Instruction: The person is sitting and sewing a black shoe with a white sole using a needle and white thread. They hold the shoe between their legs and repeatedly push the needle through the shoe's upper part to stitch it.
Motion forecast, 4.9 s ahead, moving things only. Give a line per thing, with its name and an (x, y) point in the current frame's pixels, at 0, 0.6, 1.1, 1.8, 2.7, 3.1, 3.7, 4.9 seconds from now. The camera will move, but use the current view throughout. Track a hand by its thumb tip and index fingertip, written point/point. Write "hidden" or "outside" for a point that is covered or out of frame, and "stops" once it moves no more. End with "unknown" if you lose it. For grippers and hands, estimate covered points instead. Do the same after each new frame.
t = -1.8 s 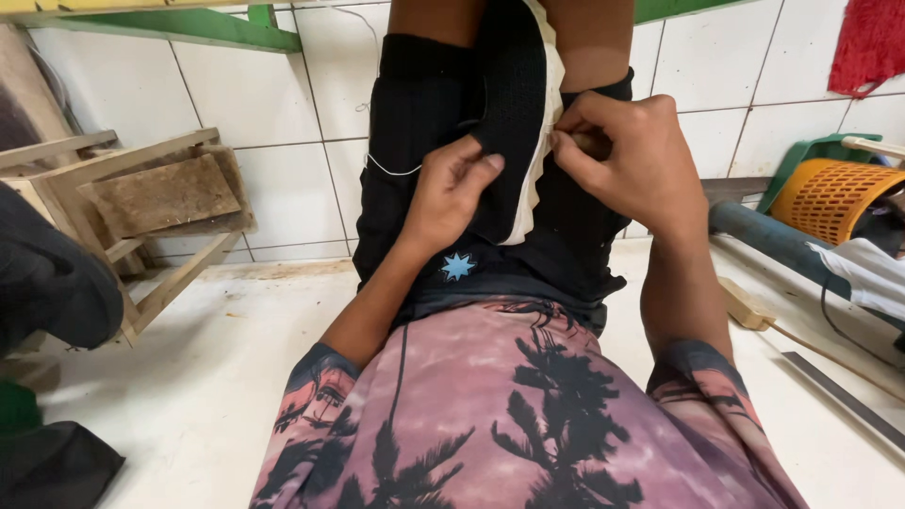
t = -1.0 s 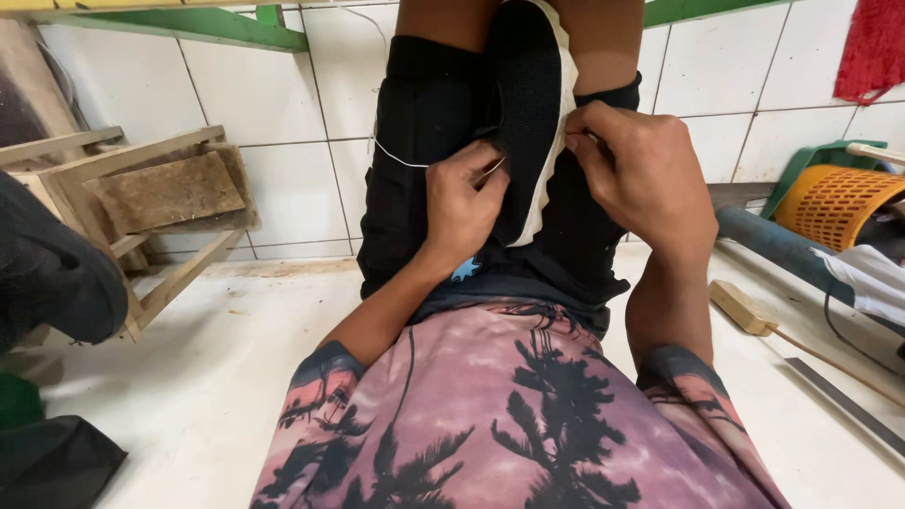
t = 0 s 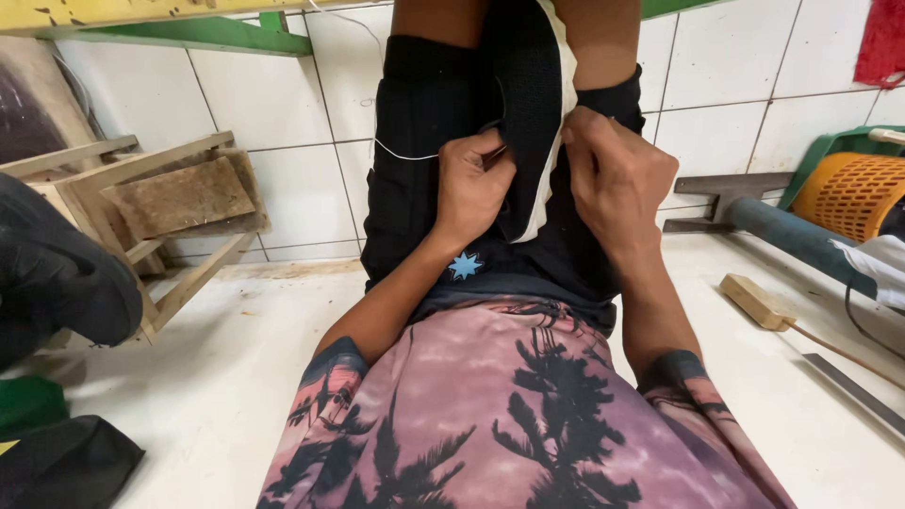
black shoe with white sole: (534, 116) (541, 118) (532, 120) (532, 120) (523, 117) (512, 119) (521, 117) (523, 131)
white thread: (410, 157) (416, 162) (417, 156) (412, 161) (412, 161) (412, 161) (412, 161) (395, 139)
sewing needle with handle: hidden (592, 159) (582, 167) (582, 154) (593, 152) (581, 154) (576, 138) (581, 135)
left hand: (516, 148)/(531, 138) (520, 154)/(527, 149) (388, 163)/(381, 191) (544, 169)/(535, 145) (532, 175)/(529, 152) (520, 177)/(513, 152) (529, 170)/(525, 150) (465, 180)/(462, 174)
right hand: (579, 122)/(570, 131) (591, 170)/(623, 137) (532, 173)/(568, 99) (579, 153)/(570, 136) (586, 148)/(562, 133) (574, 151)/(549, 136) (572, 139)/(562, 134) (566, 144)/(567, 138)

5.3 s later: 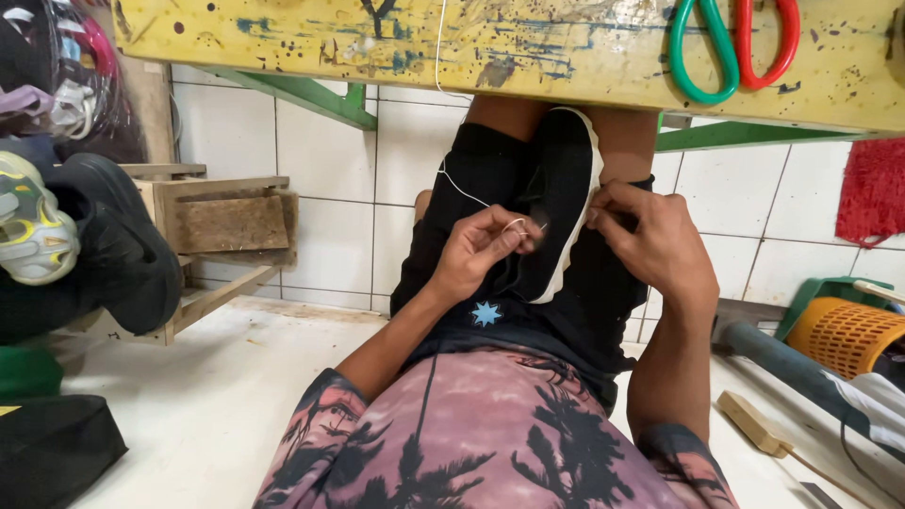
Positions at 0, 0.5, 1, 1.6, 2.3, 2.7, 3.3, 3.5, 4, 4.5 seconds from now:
white thread: (467, 195) (470, 188) (475, 187) (479, 189) (476, 189) (481, 185) (481, 184) (478, 185) (466, 182) (457, 204)
sewing needle with handle: (605, 213) (608, 211) (612, 211) hidden hidden (670, 230) (634, 254) (647, 243) (608, 221) (593, 234)
left hand: (520, 235)/(526, 236) (538, 231)/(548, 221) (547, 223)/(549, 218) (546, 228)/(564, 210) (553, 220)/(563, 213) (547, 218)/(551, 217) (532, 221)/(527, 230) (532, 221)/(525, 229) (510, 212)/(498, 229) (403, 180)/(404, 211)
right hand: (593, 216)/(590, 212) (597, 213)/(590, 212) (599, 213)/(596, 215) (603, 213)/(604, 215) (613, 205)/(612, 208) (684, 232)/(674, 230) (627, 280)/(644, 195) (621, 243)/(619, 236) (608, 219)/(605, 220) (582, 236)/(585, 244)

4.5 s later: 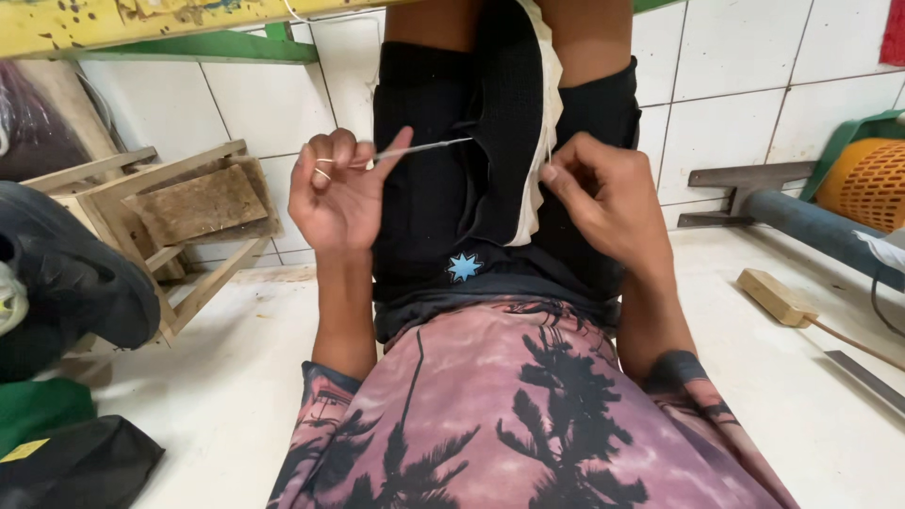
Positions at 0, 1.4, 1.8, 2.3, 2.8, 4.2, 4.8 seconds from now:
white thread: (396, 153) (402, 120) (403, 120) (407, 122) (404, 120) (404, 119) (408, 125)
sewing needle with handle: (557, 164) (579, 164) hidden hidden hidden hidden hidden
left hand: (306, 150)/(322, 187) (507, 161)/(518, 153) (499, 162)/(507, 154) (502, 159)/(510, 150) (500, 160)/(506, 152) (503, 167)/(507, 167) (469, 168)/(471, 177)
right hand: (544, 168)/(549, 177) (584, 169)/(581, 183) (529, 159)/(561, 137) (520, 161)/(548, 174) (566, 128)/(573, 143) (517, 160)/(560, 184) (605, 123)/(613, 170)

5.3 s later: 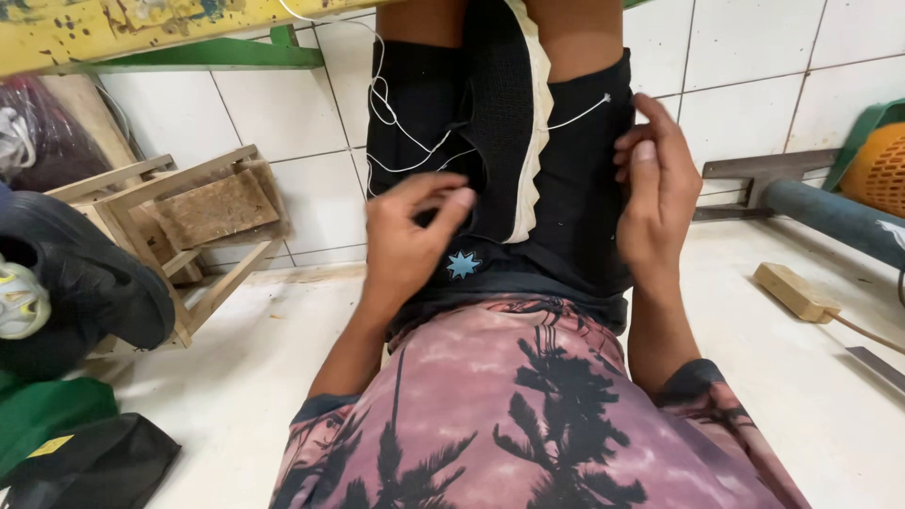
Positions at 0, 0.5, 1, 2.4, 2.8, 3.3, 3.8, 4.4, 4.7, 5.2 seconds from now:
black shoe with white sole: (509, 116) (497, 117) (488, 117) (495, 117) (495, 115) (496, 119) (496, 123) (500, 121) stops
white thread: (399, 130) (390, 120) (390, 120) (390, 120) (390, 120) (387, 121) (373, 118) (385, 135) (388, 137) (389, 128)
sewing needle with handle: hidden (558, 159) (547, 156) (556, 140) (554, 139) (558, 134) (563, 135) hidden hidden hidden
left hand: (468, 195)/(465, 183) (510, 164)/(500, 141) (500, 165)/(491, 144) (516, 151)/(499, 158) (511, 155)/(504, 139) (466, 152)/(481, 156) (465, 167)/(468, 161) (486, 153)/(492, 154) (491, 142)/(508, 140) (501, 151)/(514, 135)
right hand: (651, 143)/(637, 103) (541, 156)/(530, 140) (537, 152)/(521, 137) (548, 141)/(539, 142) (533, 143)/(538, 136) (541, 133)/(546, 141) (549, 138)/(546, 139) (549, 136)/(548, 145) (539, 137)/(549, 144) (551, 136)/(552, 138)

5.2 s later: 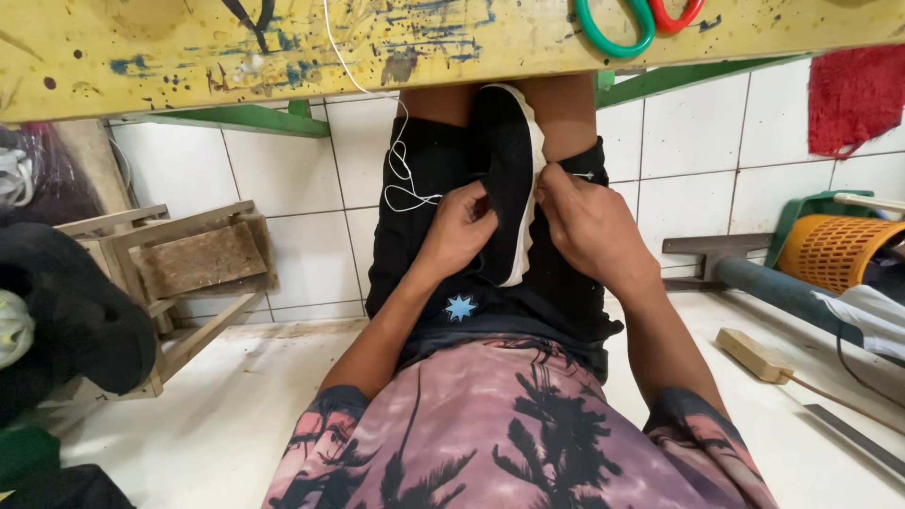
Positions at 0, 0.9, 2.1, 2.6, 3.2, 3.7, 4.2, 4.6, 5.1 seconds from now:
left hand: (501, 208)/(512, 196) (498, 199)/(504, 191) (500, 203)/(507, 197) (507, 203)/(512, 192) (482, 221)/(484, 203) (475, 213)/(479, 210) (498, 207)/(514, 195) (492, 214)/(507, 200) (498, 207)/(505, 184)
right hand: (547, 195)/(548, 196) (728, 196)/(713, 196) (551, 200)/(544, 191) (551, 197)/(543, 196) (543, 196)/(544, 193) (551, 193)/(548, 192) (549, 193)/(548, 192) (549, 193)/(551, 192) (554, 184)/(555, 192)

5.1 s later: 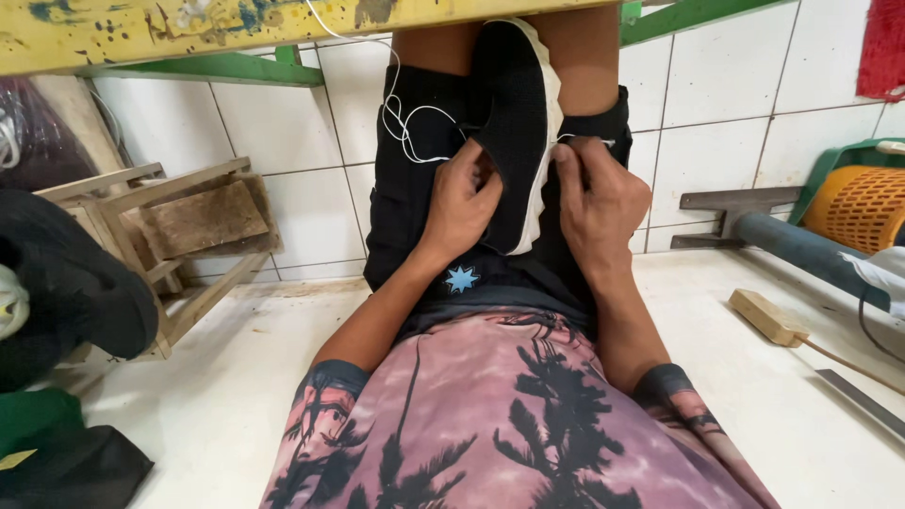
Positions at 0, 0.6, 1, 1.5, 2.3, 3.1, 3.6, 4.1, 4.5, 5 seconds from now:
white thread: (407, 134) (410, 139) (405, 138) (409, 137) (408, 138) (405, 160) (406, 158) stops
sewing needle with handle: hidden (596, 194) (597, 203) (575, 163) (557, 166) (554, 173) (553, 177) (556, 179) (556, 185) hidden
left hand: (499, 171)/(507, 144) (495, 170)/(490, 188) (473, 169)/(467, 184) (468, 183)/(473, 198) (450, 189)/(469, 200) (477, 193)/(486, 175) (506, 174)/(514, 169) (440, 173)/(455, 178) (515, 178)/(521, 170) (497, 180)/(509, 176)
right hand: (561, 146)/(562, 155) (613, 194)/(608, 200) (599, 215)/(584, 190) (570, 148)/(564, 133) (512, 176)/(561, 140) (852, 169)/(834, 156) (542, 169)/(547, 165) (551, 172)/(548, 173) (557, 174)/(546, 177) (557, 178)/(550, 180)

